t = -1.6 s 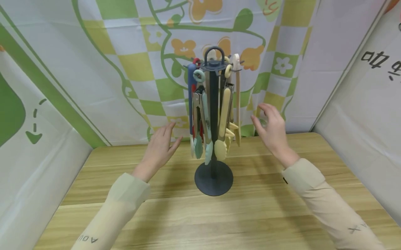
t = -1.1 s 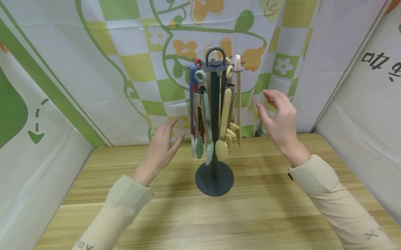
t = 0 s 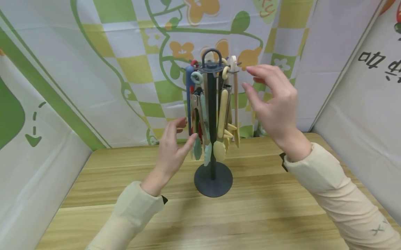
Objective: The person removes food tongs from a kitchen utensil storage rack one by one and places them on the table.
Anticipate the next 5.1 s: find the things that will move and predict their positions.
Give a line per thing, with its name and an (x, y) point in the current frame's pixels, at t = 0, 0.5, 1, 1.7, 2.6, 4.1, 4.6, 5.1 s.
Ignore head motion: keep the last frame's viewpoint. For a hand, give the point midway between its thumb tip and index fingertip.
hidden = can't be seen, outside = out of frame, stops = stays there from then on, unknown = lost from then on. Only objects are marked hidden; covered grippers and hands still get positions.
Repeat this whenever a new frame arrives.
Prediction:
mint green and steel tongs: (200, 119) (200, 119) (200, 119) (200, 119) (203, 120) (200, 120) (195, 127) (188, 134)
left hand: (186, 126) (193, 126) (197, 127) (198, 128) (200, 130) (197, 130) (193, 137) (186, 144)
right hand: (239, 77) (225, 76) (211, 81) (209, 79) (217, 77) stops

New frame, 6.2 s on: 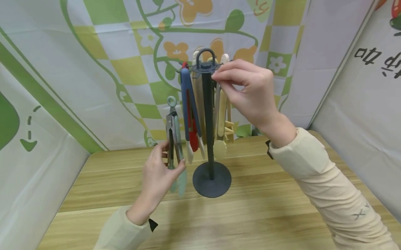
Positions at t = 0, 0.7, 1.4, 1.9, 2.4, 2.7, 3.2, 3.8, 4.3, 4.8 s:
mint green and steel tongs: (175, 145) (170, 156) (164, 164) (160, 173) (158, 181) (158, 183) (158, 186) (157, 189) (158, 191) (158, 193)
left hand: (172, 152) (166, 157) (159, 164) (156, 169) (154, 173) (154, 176) (154, 182) (154, 185) (156, 187) (156, 188)

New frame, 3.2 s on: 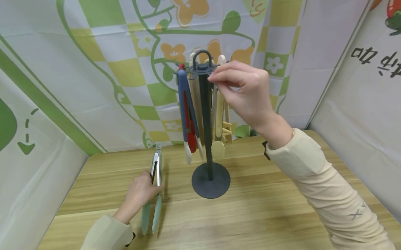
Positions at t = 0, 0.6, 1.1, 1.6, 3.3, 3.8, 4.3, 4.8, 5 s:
mint green and steel tongs: (155, 187) (154, 190) (155, 193) (155, 195) (155, 196) (154, 190) stops
left hand: (153, 183) (153, 186) (155, 188) (155, 190) (157, 172) (167, 158) (174, 147) (181, 141) (183, 139)

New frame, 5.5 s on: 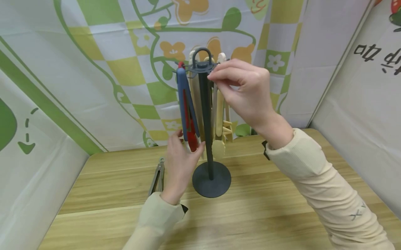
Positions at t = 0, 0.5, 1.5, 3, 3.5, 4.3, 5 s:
blue tongs with white tips: (189, 113) (189, 113) (187, 114) (176, 114) (165, 115) (154, 123) (151, 129)
left hand: (188, 137) (190, 135) (187, 138) (177, 139) (168, 141) (158, 146) (155, 150)

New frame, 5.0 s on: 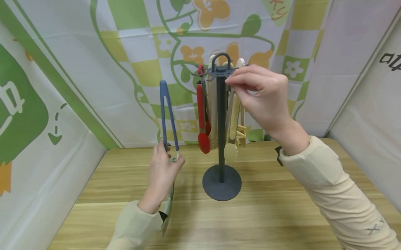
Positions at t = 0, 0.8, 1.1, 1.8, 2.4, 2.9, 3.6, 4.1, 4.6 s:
blue tongs with white tips: (169, 128) (164, 141) (161, 146) (156, 155) (150, 163) (147, 169) (147, 175) (147, 183) (147, 188)
left hand: (170, 149) (164, 159) (161, 160) (153, 165) (148, 176) (145, 180) (144, 186) (144, 191) (144, 196)

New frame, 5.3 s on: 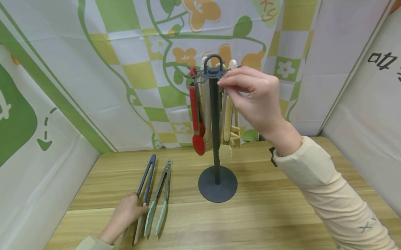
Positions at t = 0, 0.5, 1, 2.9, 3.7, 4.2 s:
left hand: (139, 204) (139, 206) (140, 206) (161, 166) (174, 145) (177, 141)

